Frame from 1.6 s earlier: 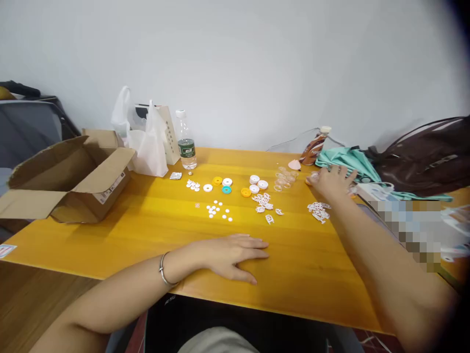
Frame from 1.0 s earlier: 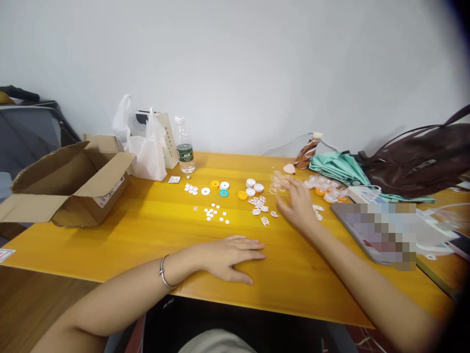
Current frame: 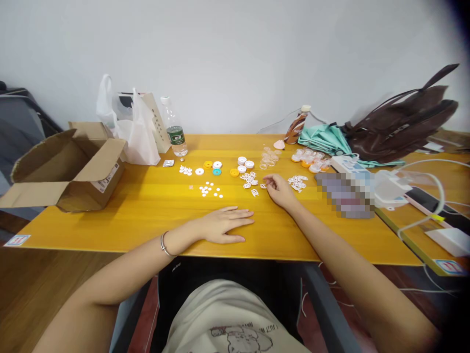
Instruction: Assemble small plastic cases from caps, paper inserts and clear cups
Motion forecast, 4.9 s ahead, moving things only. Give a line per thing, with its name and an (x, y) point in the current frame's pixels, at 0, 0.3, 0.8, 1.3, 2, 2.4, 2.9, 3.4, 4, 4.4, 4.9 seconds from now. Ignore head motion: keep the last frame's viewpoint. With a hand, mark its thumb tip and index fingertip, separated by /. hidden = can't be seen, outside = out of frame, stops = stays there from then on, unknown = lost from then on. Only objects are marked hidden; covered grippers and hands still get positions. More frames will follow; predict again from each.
left hand: (243, 243)/(257, 221) (243, 242)/(257, 221) (244, 242)/(258, 220) (244, 242)/(258, 220) (194, 176)/(197, 172) (183, 171)/(182, 170) (234, 208)/(233, 208) (233, 209)/(233, 209) (233, 210)/(234, 210) (234, 210)/(235, 209) (222, 192)/(223, 193)
right hand: (268, 185)/(263, 180) (264, 184)/(262, 180) (255, 185)/(253, 180) (256, 183)/(257, 183) (260, 181)/(261, 181) stops

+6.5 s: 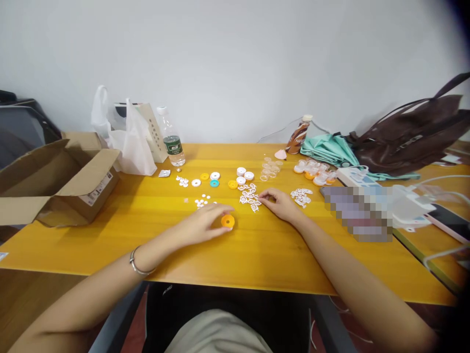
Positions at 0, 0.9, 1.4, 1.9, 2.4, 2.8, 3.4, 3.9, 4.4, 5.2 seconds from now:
left hand: (229, 230)/(235, 213) (234, 237)/(239, 227) (179, 195)/(183, 196) (186, 201)/(185, 201) (187, 201)/(185, 201) (189, 200)/(187, 202) (214, 223)/(217, 221) (220, 226)/(221, 225) (223, 225)/(224, 225) (224, 226)/(225, 227)
right hand: (260, 199)/(259, 200) (258, 197)/(259, 198) (259, 196)/(260, 198) (259, 196)/(260, 198) (260, 196)/(260, 198) (262, 194)/(262, 197) (238, 232)/(236, 215) (232, 228)/(229, 217) (228, 232)/(226, 220) (228, 233)/(226, 218)

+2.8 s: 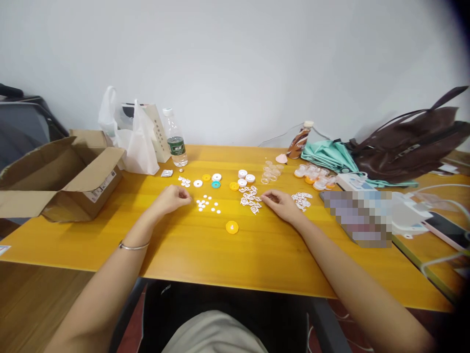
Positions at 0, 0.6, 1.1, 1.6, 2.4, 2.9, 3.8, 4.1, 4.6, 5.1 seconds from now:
left hand: (191, 200)/(188, 201) (215, 223)/(218, 222) (221, 226)/(222, 225) (223, 225)/(224, 226) (224, 227)/(226, 227) (225, 221)/(226, 222) (216, 228)/(227, 223) (216, 230)/(227, 224) stops
right hand: (262, 196)/(263, 199) (239, 233)/(237, 216) (233, 229)/(230, 218) (229, 233)/(227, 220) (229, 233)/(227, 219) (229, 232)/(227, 218) (229, 231)/(227, 219) (230, 230)/(226, 223) (230, 231)/(225, 226) (230, 231)/(226, 229)

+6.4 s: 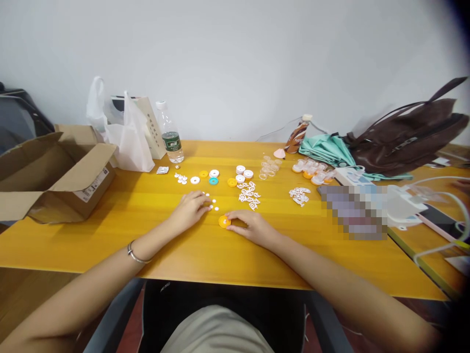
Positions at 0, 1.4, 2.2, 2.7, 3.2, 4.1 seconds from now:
small white gear: (211, 207) (223, 223) (223, 223) (223, 224) hidden hidden
small white gear: (217, 209) hidden (217, 209) (218, 211) (230, 219) (226, 227)
left hand: (210, 206)/(211, 203) (218, 228)/(219, 228) (216, 209)/(218, 209) (218, 211)/(217, 211) (227, 227)/(228, 217) (225, 232)/(225, 221)
right hand: (229, 227)/(225, 220) (229, 230)/(225, 220) (229, 230)/(226, 220) (230, 224)/(228, 216) (235, 220)/(230, 221) (234, 233)/(228, 234)

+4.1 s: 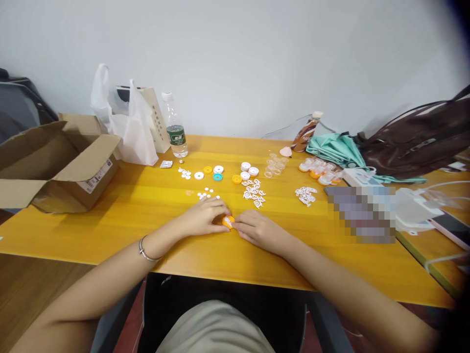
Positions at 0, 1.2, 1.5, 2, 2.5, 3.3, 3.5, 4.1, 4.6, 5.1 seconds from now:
orange plastic disc: (228, 222) (233, 212) (231, 217) (231, 217) (232, 216) (229, 213) (230, 214) (230, 213) (231, 216) (231, 218)
small white gear: (230, 225) (234, 215) hidden hidden hidden (230, 211) (230, 211) (230, 210) hidden hidden
left hand: (230, 229)/(230, 218) (232, 219)/(238, 209) (229, 215)/(234, 214) (228, 214)/(231, 212) (227, 213)/(229, 214) (230, 206)/(228, 200) (233, 210)/(230, 203) (227, 211)/(233, 207) (226, 214)/(233, 214) (224, 212)/(229, 215)
right hand: (238, 231)/(232, 231) (236, 212)/(240, 203) (232, 216)/(237, 206) (232, 215)/(236, 206) (232, 214)/(237, 206) (234, 217)/(233, 206) (233, 217)/(233, 207) (234, 214)/(234, 207) (233, 217)/(232, 209) (232, 219)/(233, 206)

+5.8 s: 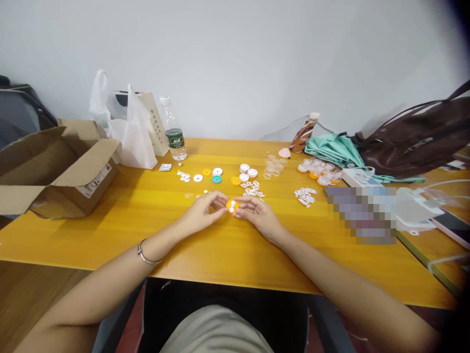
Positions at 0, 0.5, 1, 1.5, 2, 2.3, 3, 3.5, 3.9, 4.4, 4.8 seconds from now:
white round cap: (245, 168) (245, 168) (245, 168) (245, 166) (229, 178) (220, 196) (224, 204) (228, 208) stops
left hand: (226, 209)/(228, 202) (228, 213)/(230, 204) (223, 194)/(223, 190) (245, 170)/(251, 164) (225, 173)/(232, 171) (215, 192)/(222, 187) (222, 207)/(227, 197) (229, 215)/(232, 203) (232, 217)/(234, 207) (232, 218)/(234, 208) (229, 219)/(236, 207)
right hand: (237, 212)/(235, 201) (234, 215)/(234, 203) (235, 217)/(234, 204) (235, 219)/(234, 206) (233, 220)/(233, 208) (233, 220)/(232, 207) (233, 215)/(234, 204) (232, 216)/(233, 205) (231, 219)/(233, 206) stops

